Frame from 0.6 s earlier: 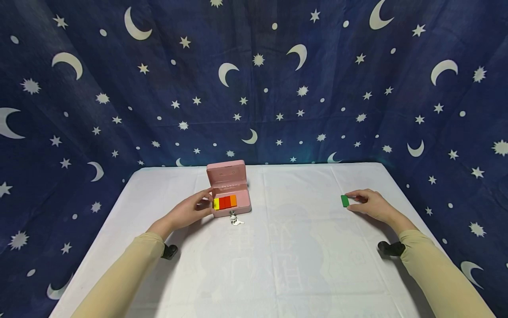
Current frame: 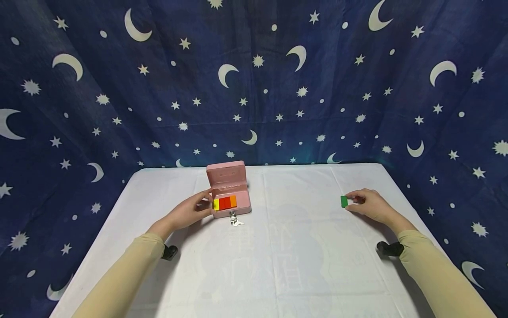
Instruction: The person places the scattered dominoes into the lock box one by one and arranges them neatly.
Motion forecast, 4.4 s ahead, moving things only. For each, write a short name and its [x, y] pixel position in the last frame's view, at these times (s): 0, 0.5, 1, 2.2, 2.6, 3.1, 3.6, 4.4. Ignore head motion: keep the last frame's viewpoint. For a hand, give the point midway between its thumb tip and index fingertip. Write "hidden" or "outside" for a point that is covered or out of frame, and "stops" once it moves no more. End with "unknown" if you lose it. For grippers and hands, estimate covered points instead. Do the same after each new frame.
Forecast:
green domino: [344, 201] [331, 194] [308, 189] [259, 187] [248, 190] [239, 196] [238, 198] [239, 200]
right hand: [348, 203] [336, 195] [312, 191] [262, 188] [250, 192] [241, 197] [240, 199] [242, 201]

